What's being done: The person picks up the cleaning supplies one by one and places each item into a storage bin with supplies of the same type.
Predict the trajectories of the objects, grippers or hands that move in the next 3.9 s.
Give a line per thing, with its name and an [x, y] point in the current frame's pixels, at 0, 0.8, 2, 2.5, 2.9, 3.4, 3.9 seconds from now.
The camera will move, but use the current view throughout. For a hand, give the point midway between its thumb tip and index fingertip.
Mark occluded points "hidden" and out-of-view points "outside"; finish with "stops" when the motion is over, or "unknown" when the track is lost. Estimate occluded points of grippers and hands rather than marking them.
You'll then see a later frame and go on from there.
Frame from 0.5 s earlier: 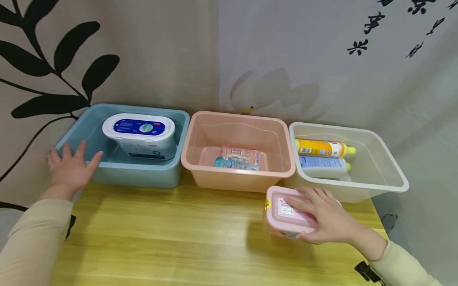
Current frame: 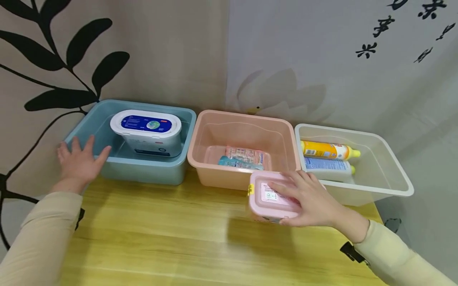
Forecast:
pink lidded plastic box: [281, 198] [240, 170] [186, 144] [169, 133] [164, 131] [151, 126] [142, 129]
right hand: [269, 203] [228, 173] [172, 143] [152, 131] [146, 128] [132, 124] [121, 125]

